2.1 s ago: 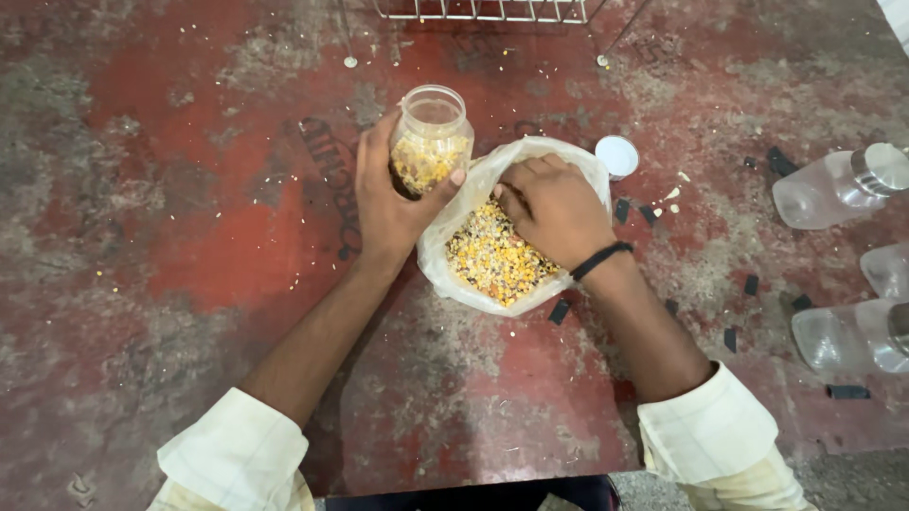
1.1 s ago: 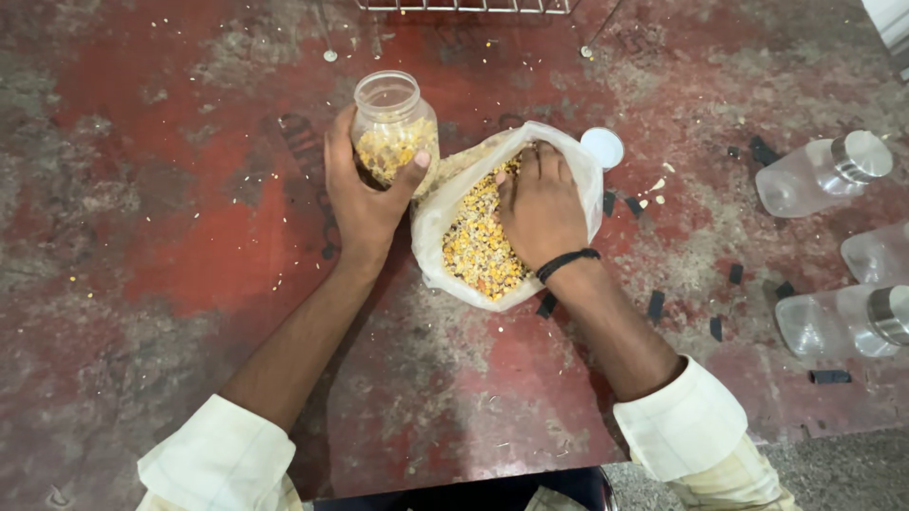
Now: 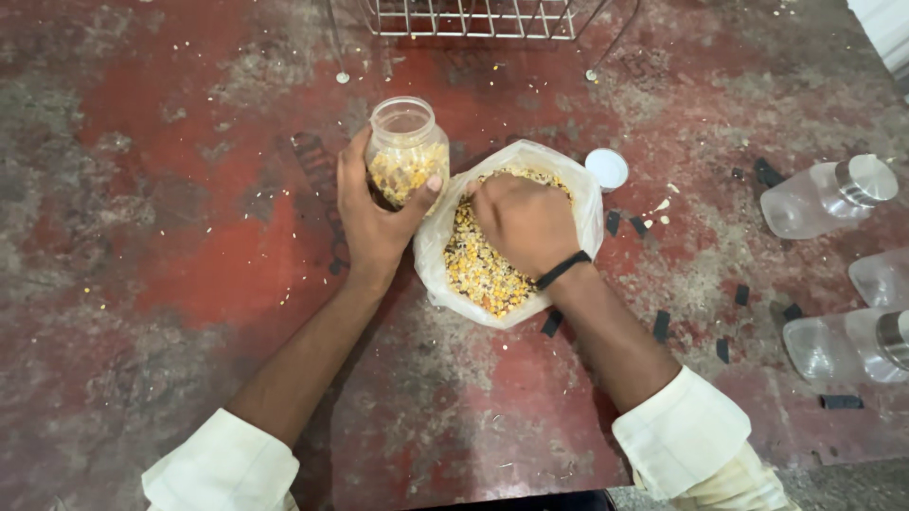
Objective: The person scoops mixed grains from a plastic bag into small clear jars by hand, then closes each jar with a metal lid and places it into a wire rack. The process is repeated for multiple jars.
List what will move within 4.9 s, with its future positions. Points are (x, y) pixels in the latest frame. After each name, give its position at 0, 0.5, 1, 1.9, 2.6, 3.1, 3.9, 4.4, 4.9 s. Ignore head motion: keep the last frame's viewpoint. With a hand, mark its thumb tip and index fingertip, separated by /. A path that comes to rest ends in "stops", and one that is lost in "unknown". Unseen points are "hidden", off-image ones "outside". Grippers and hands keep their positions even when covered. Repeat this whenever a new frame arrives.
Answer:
clear jar of mixed grains: (406, 155) (420, 162) (461, 199) (456, 212) (463, 212) (455, 199) (428, 170) (428, 167) (458, 193)
left hand: (442, 181)/(372, 125) (455, 198)/(389, 129) (477, 242)/(445, 156) (474, 253)/(446, 163) (474, 254)/(447, 164) (459, 236)/(428, 158) (437, 190)/(400, 130) (441, 193)/(397, 130) (476, 235)/(443, 158)
right hand: (477, 194)/(495, 204) (527, 150)/(538, 186) (537, 115)/(553, 157) (518, 49)/(532, 118) (477, 57)/(498, 109) (540, 50)/(560, 118) (459, 236)/(467, 209) (492, 183)/(510, 192) (541, 136)/(563, 172)

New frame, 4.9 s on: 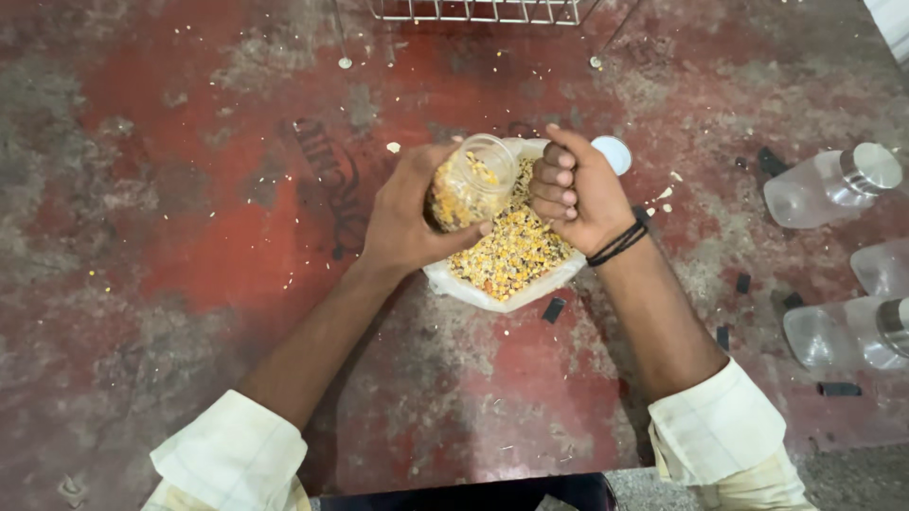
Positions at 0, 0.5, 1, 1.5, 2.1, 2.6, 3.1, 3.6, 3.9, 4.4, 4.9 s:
clear jar of mixed grains: (470, 185) (483, 195) (481, 203) (431, 155) (445, 162) (443, 172) (466, 208) (480, 215) (480, 229) (478, 217) (451, 190)
round metal jar lid: (611, 155) (611, 155) (611, 155) (611, 155) (607, 164) (574, 134) (492, 181) (508, 196) (512, 215) (506, 195) (475, 159)
left hand: (487, 227)/(456, 149) (493, 242)/(467, 156) (491, 242)/(464, 158) (459, 186)/(398, 124) (468, 196)/(415, 130) (451, 203)/(421, 127) (482, 242)/(463, 147) (489, 256)/(474, 158) (488, 266)/(486, 166) (486, 259)/(471, 154) (480, 227)/(429, 125)
right hand: (553, 128)/(574, 165) (560, 23)/(565, 84) (581, 47)/(594, 121) (504, 199)/(491, 178) (604, 187)/(596, 149) (589, 144)/(623, 102) (496, 216)/(504, 153) (516, 238)/(505, 177) (518, 253)/(505, 195) (500, 223)/(496, 175) (511, 210)/(524, 162)

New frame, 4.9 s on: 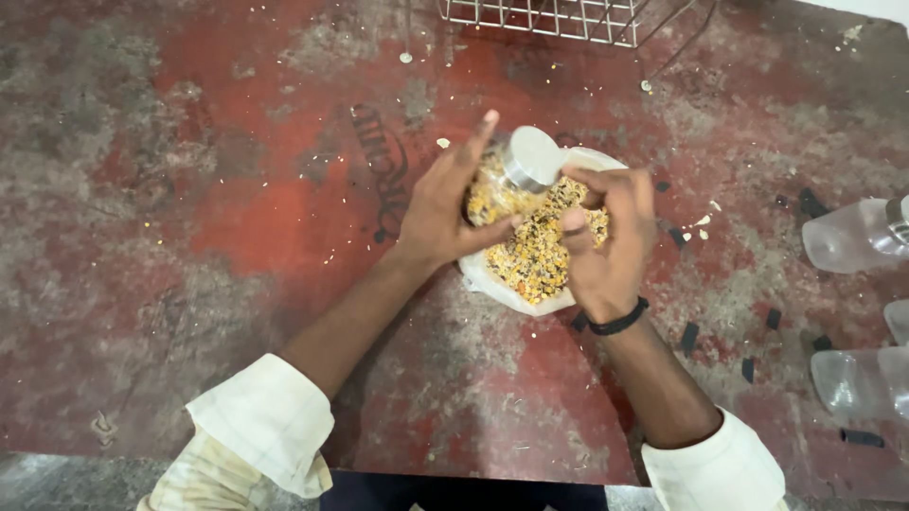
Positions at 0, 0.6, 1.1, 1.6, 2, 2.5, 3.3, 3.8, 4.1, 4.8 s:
clear jar of mixed grains: (503, 185) (517, 203) (513, 222) (492, 194) (493, 186) outside outside outside stops
round metal jar lid: (533, 156) (545, 183) (545, 209) (513, 158) (501, 150) outside outside outside stops
empty clear jar with metal lid: (864, 234) (864, 234) (864, 234) (864, 234) (864, 234) (864, 234) (864, 234) (864, 234) (900, 238) (530, 163)
left hand: (522, 225)/(489, 118) (523, 238)/(504, 134) (516, 258)/(523, 162) (498, 217)/(481, 141) (479, 201)/(468, 127) (454, 132)/(442, 99) (468, 134)/(447, 105) (455, 128)/(457, 107) (494, 155)/(493, 122) (511, 203)/(477, 130)
right hand: (565, 210)/(578, 166) (569, 222)/(605, 151) (537, 242)/(562, 177) (481, 162)/(516, 138) (478, 224)/(485, 133) outside outside (802, 157)/(832, 126) (868, 208)/outside (515, 135)/(563, 134)

